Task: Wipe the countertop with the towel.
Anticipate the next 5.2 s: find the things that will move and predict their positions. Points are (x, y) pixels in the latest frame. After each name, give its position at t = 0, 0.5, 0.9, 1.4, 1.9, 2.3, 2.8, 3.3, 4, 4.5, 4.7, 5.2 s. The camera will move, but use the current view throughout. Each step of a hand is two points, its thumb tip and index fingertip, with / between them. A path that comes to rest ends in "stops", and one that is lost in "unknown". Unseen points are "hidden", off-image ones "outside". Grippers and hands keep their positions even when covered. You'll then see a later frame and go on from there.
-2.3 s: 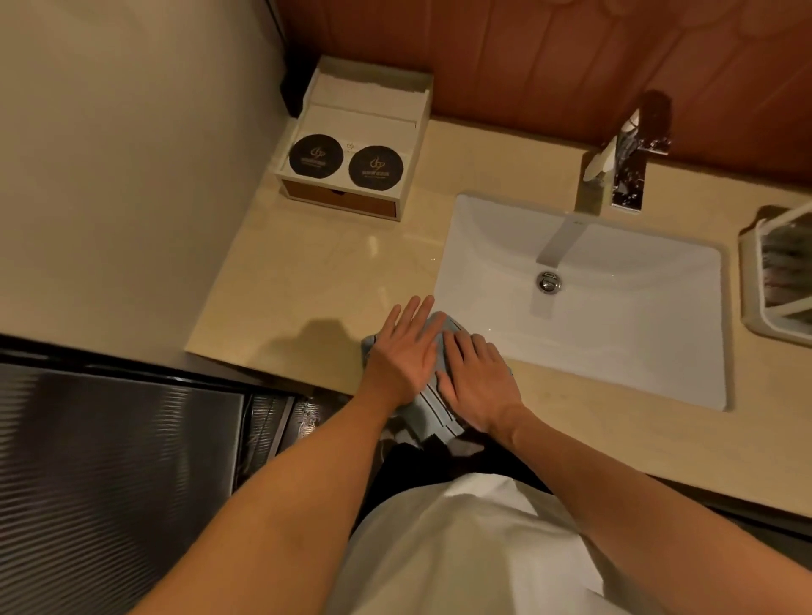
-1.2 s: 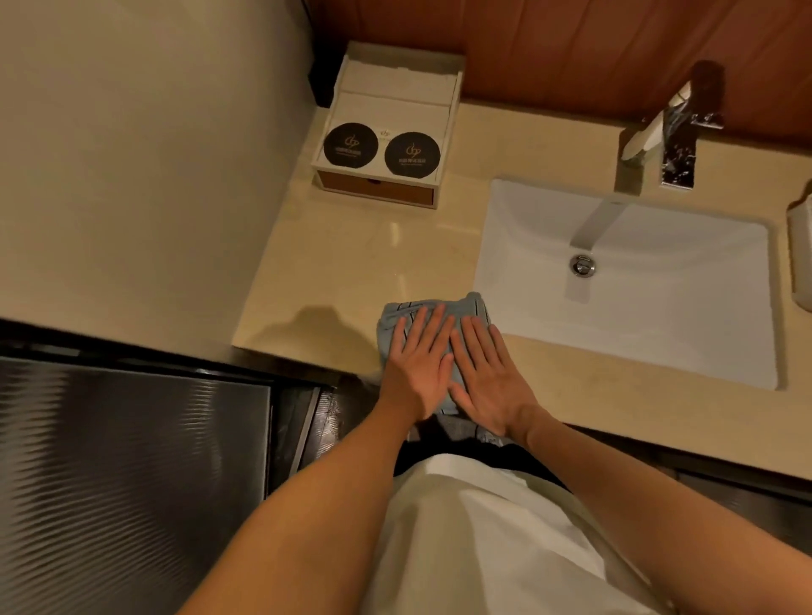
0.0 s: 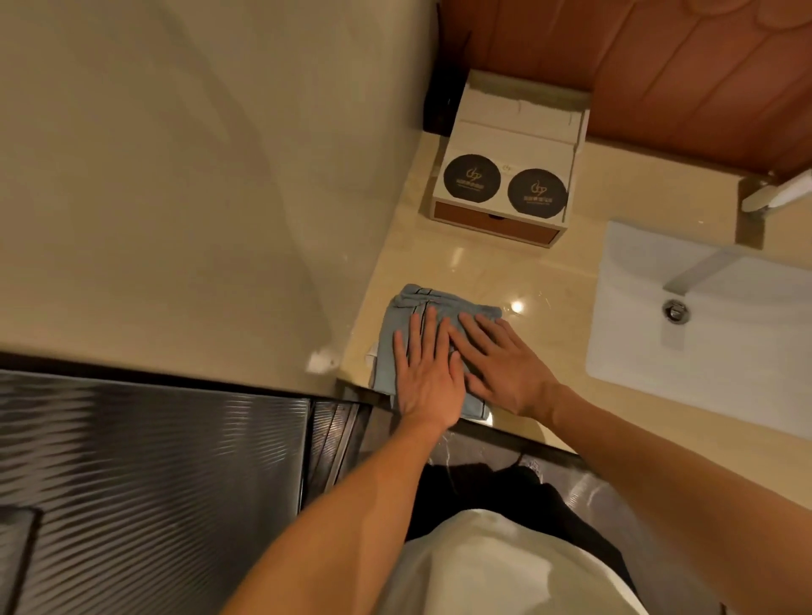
blue-gray striped towel: (434, 350) (397, 342) (401, 328) (414, 290) (423, 267) (440, 279) (521, 303) (553, 327) (553, 354) (564, 328) (580, 306) (597, 235)
left hand: (452, 350)/(437, 315) (415, 340)/(401, 301) (415, 321)/(402, 285) (425, 279)/(409, 249) (433, 257)/(424, 227) (454, 272)/(441, 246) (552, 293)/(532, 256) (572, 331)/(564, 298) (591, 370)/(574, 330) (603, 338)/(587, 299) (616, 314)/(600, 276) (620, 246)/(602, 215)
right hand: (462, 373)/(456, 331) (420, 367)/(425, 318) (423, 343)/(426, 305) (431, 314)/(434, 271) (438, 287)/(443, 249) (458, 292)/(461, 255) (542, 343)/(547, 296) (579, 352)/(583, 315) (578, 385)/(581, 355) (591, 358)/(595, 325) (607, 342)/(610, 303) (614, 266)/(624, 226)

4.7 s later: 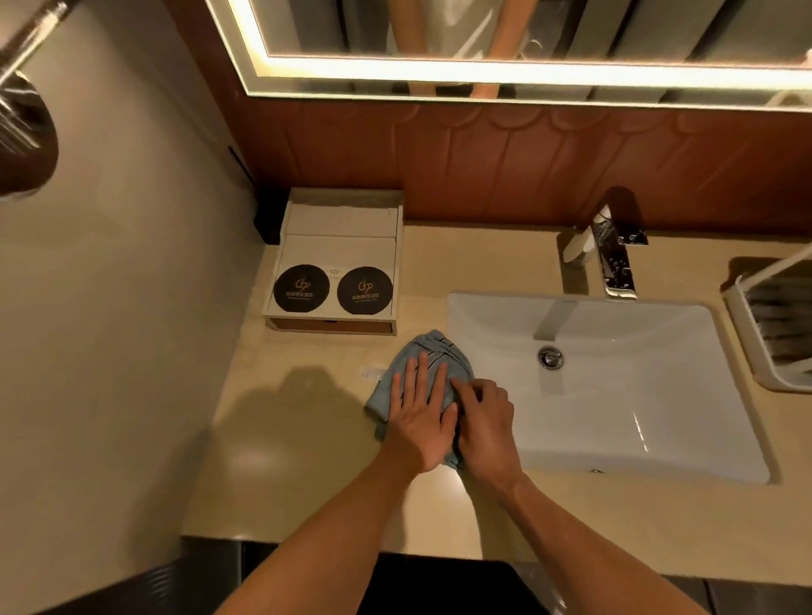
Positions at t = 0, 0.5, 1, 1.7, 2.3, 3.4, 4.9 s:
blue-gray striped towel: (424, 392) (435, 312) (434, 266) (445, 253) (490, 260) (536, 280) (617, 263)
left hand: (450, 397)/(436, 357) (456, 320)/(438, 292) (468, 301)/(438, 251) (457, 253)/(437, 226) (503, 266)/(498, 246) (560, 300)/(548, 276) (645, 270)/(622, 250)
right hand: (460, 421)/(454, 381) (458, 338)/(456, 301) (461, 286)/(449, 251) (449, 269)/(451, 240) (500, 289)/(511, 258) (545, 312)/(561, 298) (633, 286)/(636, 269)

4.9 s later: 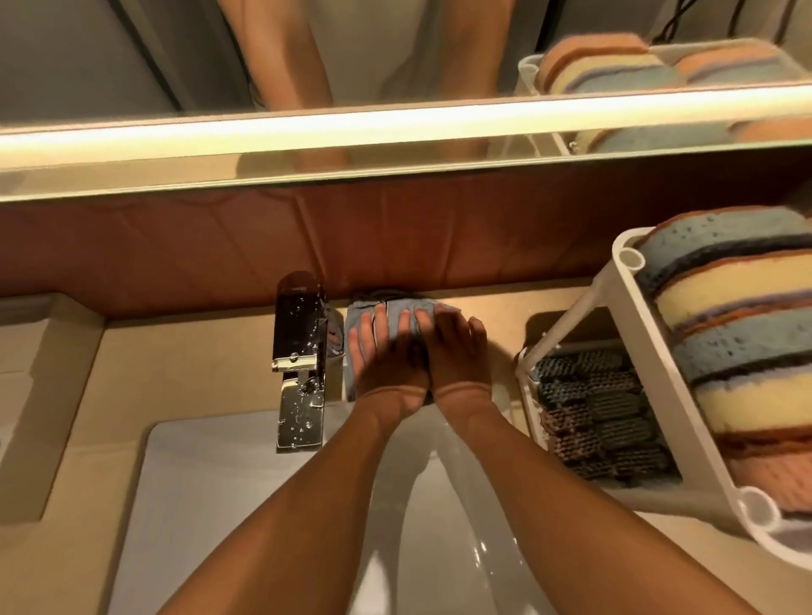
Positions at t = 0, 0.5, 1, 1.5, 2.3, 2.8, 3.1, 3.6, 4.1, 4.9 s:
blue-gray striped towel: (397, 340) (415, 337) (448, 324) (474, 312) (476, 317) (444, 358) (432, 408) (422, 568) outside outside
left hand: (419, 351)/(406, 320) (431, 339)/(426, 313) (477, 315)/(473, 302) (495, 329)/(506, 310) (497, 330)/(504, 320) (460, 381)/(463, 339) (442, 457)/(454, 405) (422, 502)/(434, 493) outside/(486, 605) outside
right hand: (422, 366)/(427, 340) (430, 371)/(445, 333) (433, 371)/(478, 339) (441, 366)/(483, 342) (430, 368)/(468, 348) (450, 420)/(461, 373) (445, 491)/(437, 460) (450, 569)/(443, 524) outside outside

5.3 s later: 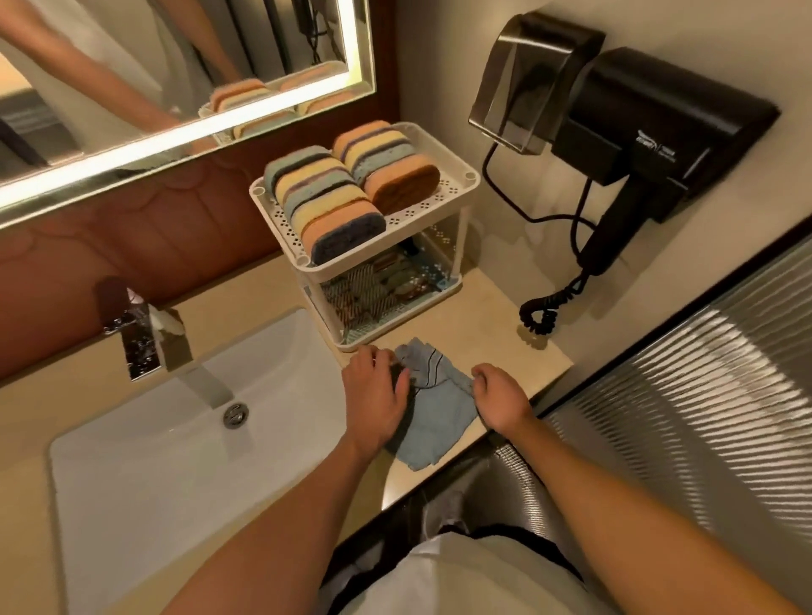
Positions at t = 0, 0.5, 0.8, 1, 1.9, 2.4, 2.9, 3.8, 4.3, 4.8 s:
blue-gray striped towel: (430, 403) (420, 391) (422, 382) (428, 367) (470, 331) (414, 365) (379, 391) (407, 397) (488, 370) (490, 367)
left hand: (404, 369)/(392, 367) (434, 423)/(410, 380) (438, 410)/(415, 363) (443, 395)/(424, 348) (485, 360)/(472, 316) (418, 394)/(405, 348) (379, 423)/(356, 384) (415, 433)/(406, 387) (500, 408)/(497, 361) (497, 401)/(501, 363)
right hand: (478, 380)/(473, 373) (427, 410)/(414, 371) (430, 395)/(419, 359) (436, 378)/(430, 344) (485, 348)/(479, 311) (423, 385)/(416, 364) (368, 424)/(367, 394) (420, 423)/(415, 394) (508, 397)/(505, 365) (515, 394)/(505, 363)

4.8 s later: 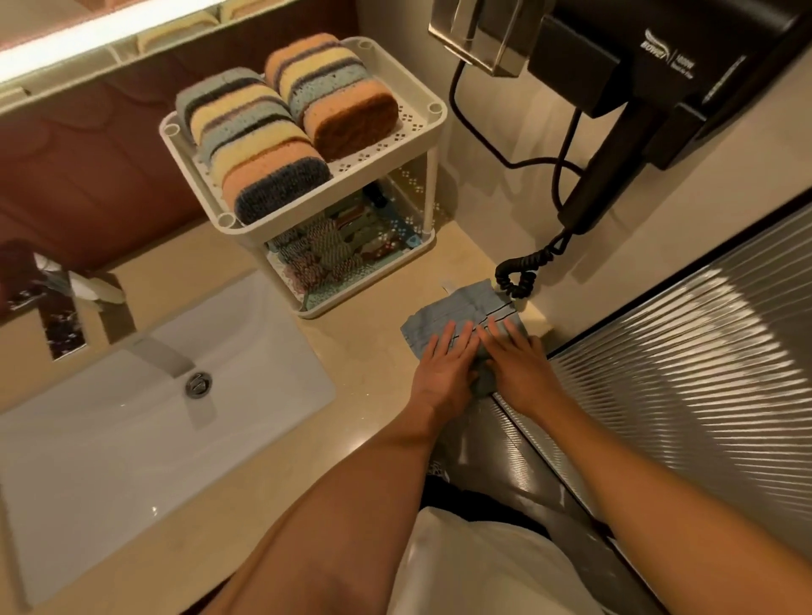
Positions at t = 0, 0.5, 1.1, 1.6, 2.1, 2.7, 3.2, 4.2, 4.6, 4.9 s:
blue-gray striped towel: (464, 334) (364, 384) (218, 498) (135, 530) (29, 489) outside outside outside outside outside
left hand: (471, 369)/(476, 329) (374, 419)/(371, 378) (224, 510)/(223, 465) (118, 492)/(122, 480) (30, 454)/(5, 422) outside outside outside outside outside
right hand: (490, 361)/(481, 328) (394, 423)/(381, 387) (225, 496)/(214, 481) (104, 481)/(85, 475) outside outside outside outside outside/(38, 346) outside

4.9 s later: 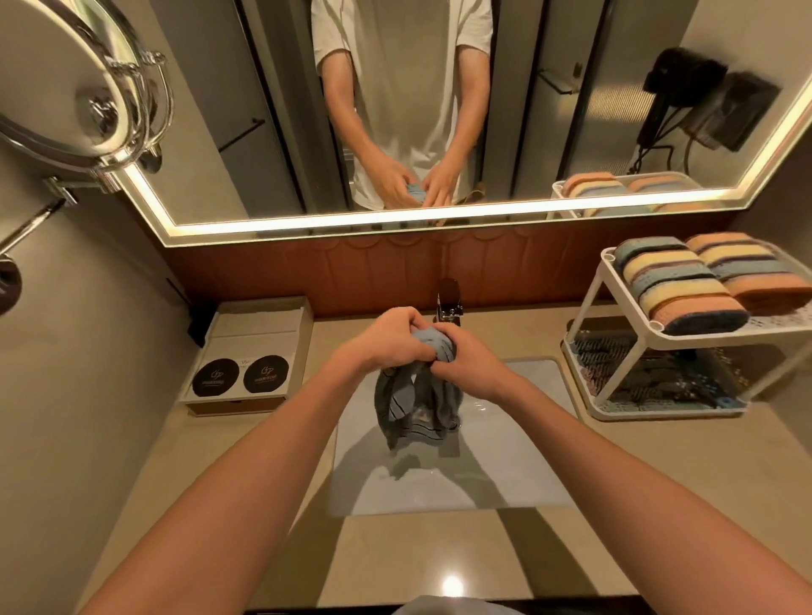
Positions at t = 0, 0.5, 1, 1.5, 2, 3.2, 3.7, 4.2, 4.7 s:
blue-gray striped towel: (420, 387) (437, 377) (430, 360) (431, 365) (430, 355) (435, 377) (445, 389) (443, 370) (451, 386)
left hand: (434, 353)/(425, 332) (440, 355)/(440, 335) (427, 328)/(434, 313) (459, 371)/(442, 338) (423, 368)/(425, 354) (455, 392)/(456, 382) (458, 414)/(447, 384) (446, 389)/(442, 375) (461, 402)/(453, 396)
right hand: (432, 368)/(421, 334) (441, 329)/(436, 307) (435, 336)/(426, 308) (431, 321)/(422, 303) (472, 327)/(473, 315) (464, 374)/(453, 325) (458, 390)/(457, 364) (466, 381)/(460, 330) (476, 380)/(472, 367)

